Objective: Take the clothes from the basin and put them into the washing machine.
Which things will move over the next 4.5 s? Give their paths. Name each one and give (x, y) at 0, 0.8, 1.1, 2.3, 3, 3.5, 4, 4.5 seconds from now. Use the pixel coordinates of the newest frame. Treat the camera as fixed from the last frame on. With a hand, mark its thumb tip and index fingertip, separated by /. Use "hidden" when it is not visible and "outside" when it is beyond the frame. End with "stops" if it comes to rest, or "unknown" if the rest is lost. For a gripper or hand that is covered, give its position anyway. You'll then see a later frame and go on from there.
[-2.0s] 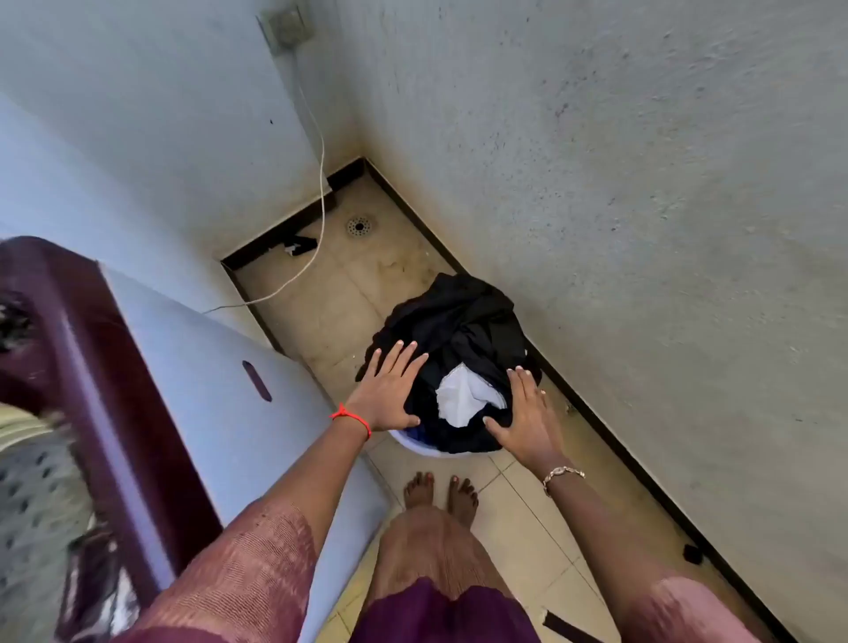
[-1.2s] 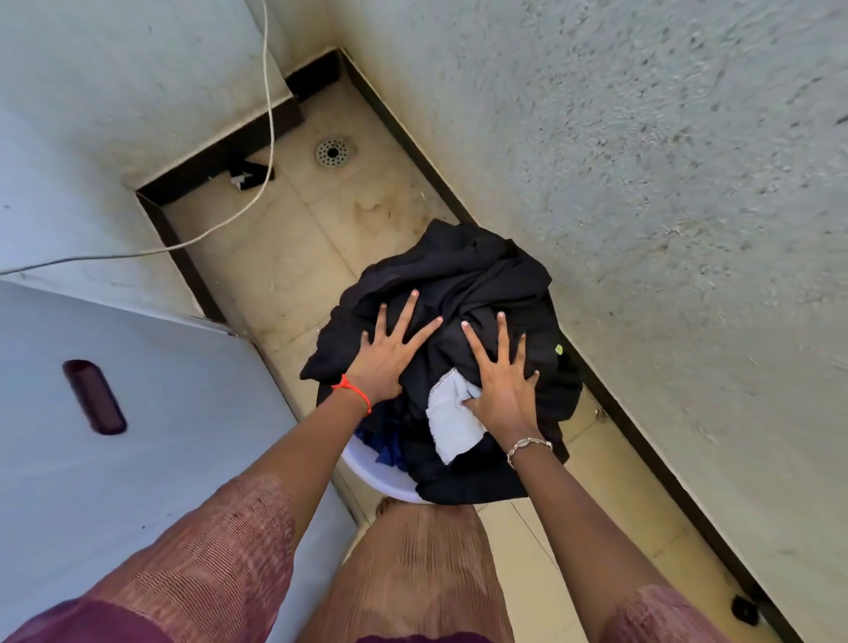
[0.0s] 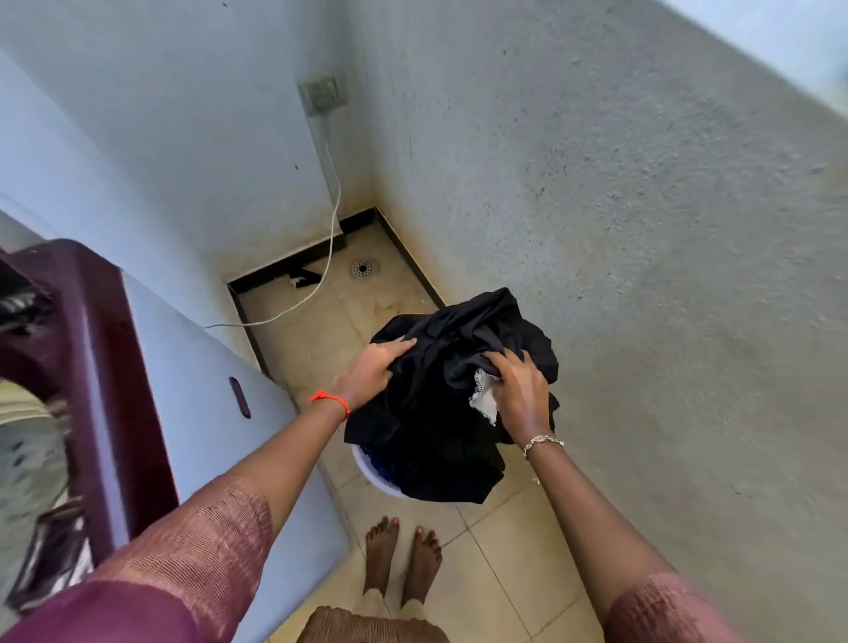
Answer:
black garment with white pocket lining: (448, 378) (107, 308) outside outside outside outside outside outside
left hand: (379, 369)/(410, 333) (149, 320)/(65, 249) outside outside outside outside outside outside
right hand: (508, 383)/(486, 356) (172, 232)/(50, 190) unknown

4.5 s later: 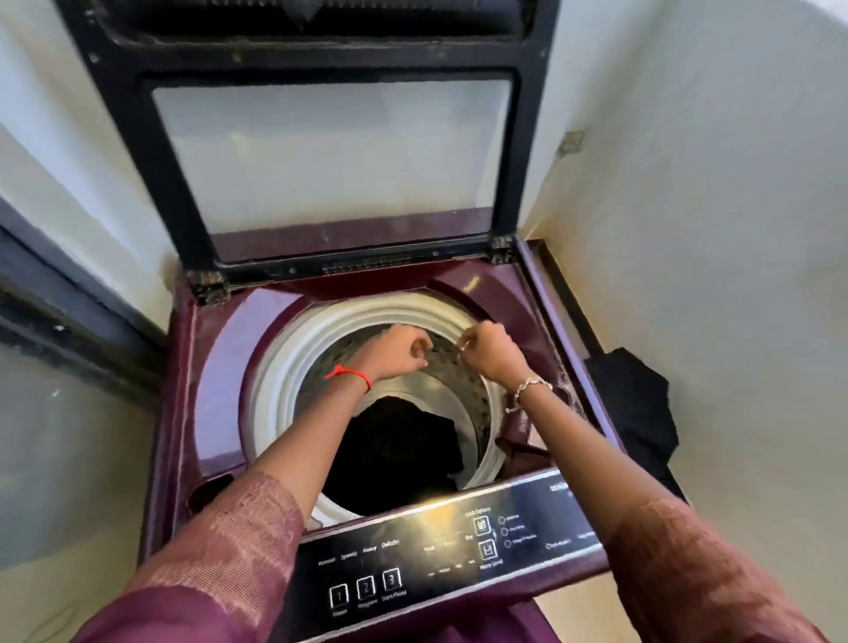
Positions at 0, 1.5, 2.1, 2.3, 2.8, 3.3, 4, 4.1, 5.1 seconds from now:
plain black cloth: (633, 404) (633, 404) (644, 384) (660, 378) (740, 354) (764, 354) (813, 361) (822, 363) (834, 288)
left hand: (424, 361)/(429, 349) (603, 424)/(630, 384) (592, 399)/(613, 390) (607, 391)/(621, 387) (691, 351)/(706, 353) (694, 421)/(632, 364) (704, 383)/(696, 375) (707, 384)/(698, 374) (714, 266)/(714, 248)
right hand: (466, 350)/(460, 350) (625, 441)/(647, 394) (642, 426)/(626, 404) (659, 418)/(643, 402) (700, 373)/(714, 325) (765, 355)/(790, 348) (806, 369)/(809, 359) (814, 371)/(817, 364) (824, 272)/(805, 245)

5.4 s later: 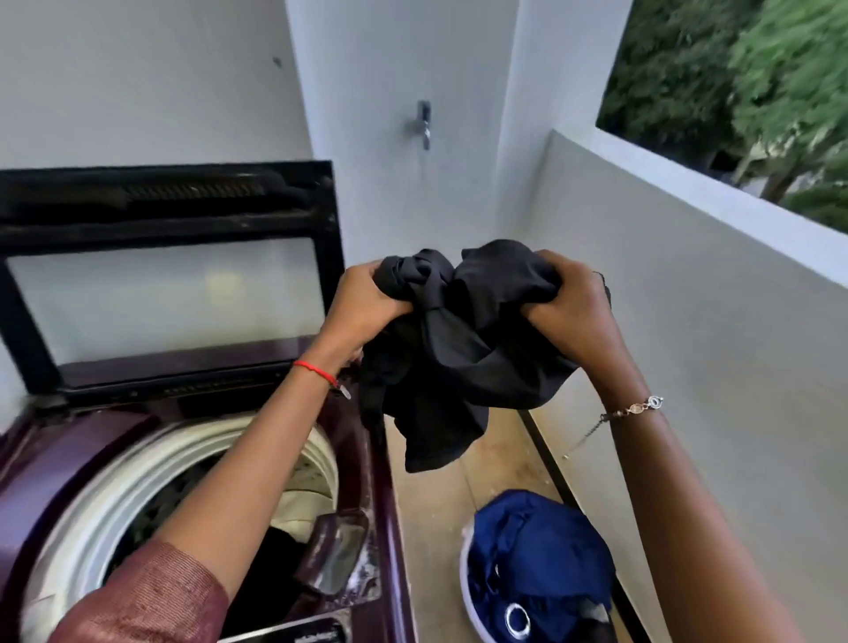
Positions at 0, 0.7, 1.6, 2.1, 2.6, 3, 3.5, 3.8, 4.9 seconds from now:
plain black cloth: (464, 338) (26, 384) (228, 501) (244, 490) (204, 492) (188, 525) (229, 531) (240, 543) hidden
left hand: (417, 307)/(416, 283) outside (139, 521)/(152, 499) (156, 492)/(169, 476) (141, 485)/(150, 471) (146, 505)/(155, 486) (199, 499)/(200, 486) (229, 509)/(200, 477) (328, 454)/(334, 430)
right hand: (532, 303)/(517, 283) (167, 316)/(140, 289) (279, 498)/(269, 458) (348, 408)/(354, 387) (239, 400)/(242, 389) (221, 480)/(216, 474) (262, 494)/(256, 482) (256, 510)/(269, 485) (348, 443)/(345, 431)

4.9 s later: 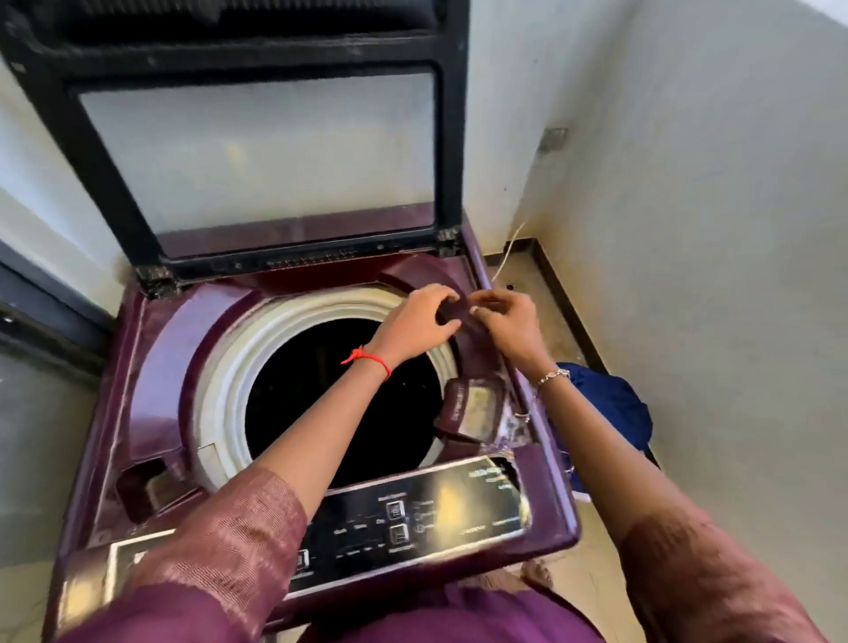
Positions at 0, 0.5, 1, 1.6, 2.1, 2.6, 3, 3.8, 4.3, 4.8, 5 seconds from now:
royal blue curtain with metal eyelets: (607, 411) (607, 411) (607, 411) (607, 411) (607, 395) (651, 369) (687, 349) (759, 325) (828, 298) (809, 255) (780, 203)
left hand: (456, 323)/(455, 300) (658, 353)/(643, 317) (621, 415)/(612, 364) (560, 442)/(572, 394) (556, 412)/(568, 396) (596, 380)/(607, 363) (625, 354)/(632, 328) (717, 411)/(650, 363) (691, 316)/(679, 331) (690, 254)/(702, 217) (653, 198)/(662, 149)
right hand: (474, 312)/(468, 301) (679, 362)/(664, 356) (654, 429)/(658, 393) (583, 444)/(581, 402) (599, 424)/(580, 399) (649, 390)/(628, 365) (688, 350)/(669, 329) (806, 301)/(806, 276) outside outside outside

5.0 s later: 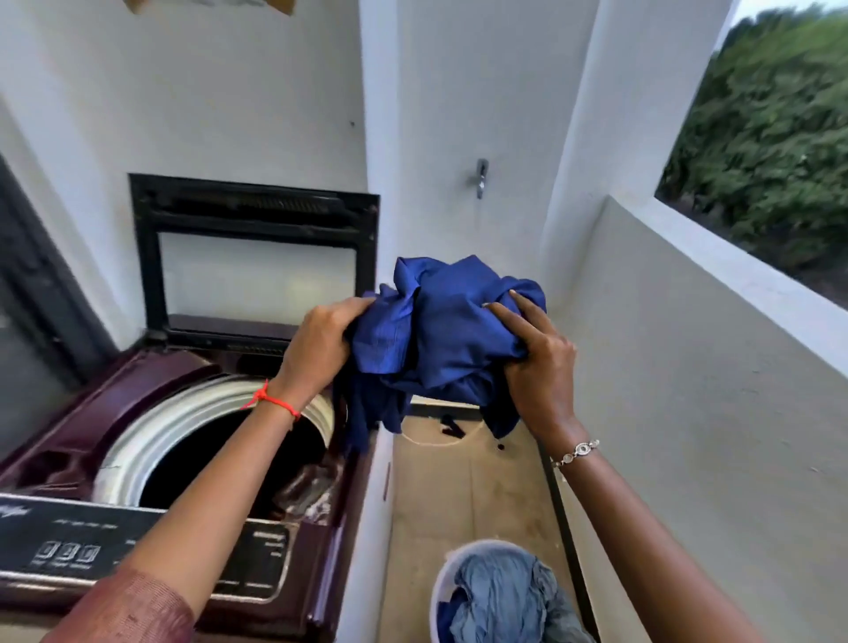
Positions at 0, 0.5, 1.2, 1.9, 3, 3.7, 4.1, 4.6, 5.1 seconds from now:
royal blue curtain with metal eyelets: (440, 338) (214, 371) (217, 459) (232, 487) stops
light blue denim shirt: (510, 599) (510, 599) (510, 599) (510, 599) (510, 599) (510, 599) (510, 599) (510, 599) (516, 572)
left hand: (358, 319)/(379, 295) (116, 364)/(168, 335) (130, 451)/(149, 456) (175, 495)/(210, 472) (322, 474)/(341, 438) (486, 563)/(503, 526) (479, 603)/(502, 562) (467, 613)/(504, 573) (474, 581)/(489, 582)
right hand: (513, 339)/(489, 299) (272, 385)/(222, 330) (220, 453)/(202, 411) (242, 512)/(215, 486) (354, 477)/(366, 470) (539, 613)/(542, 602) outside/(533, 610) (481, 640)/(513, 590) (512, 632)/(509, 592)

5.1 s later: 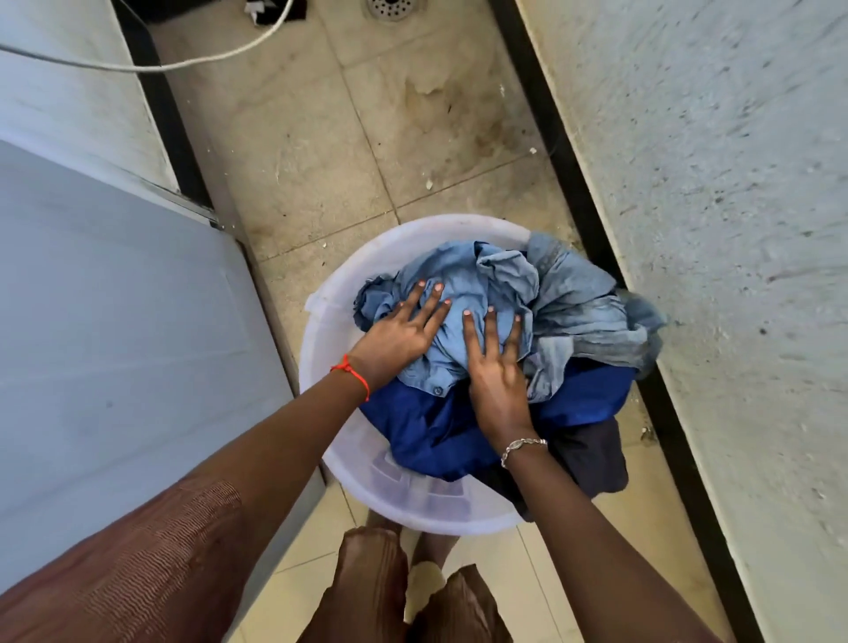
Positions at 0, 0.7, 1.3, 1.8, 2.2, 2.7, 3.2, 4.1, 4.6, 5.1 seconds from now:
left hand: (404, 326)/(435, 307) outside/(180, 432) unknown

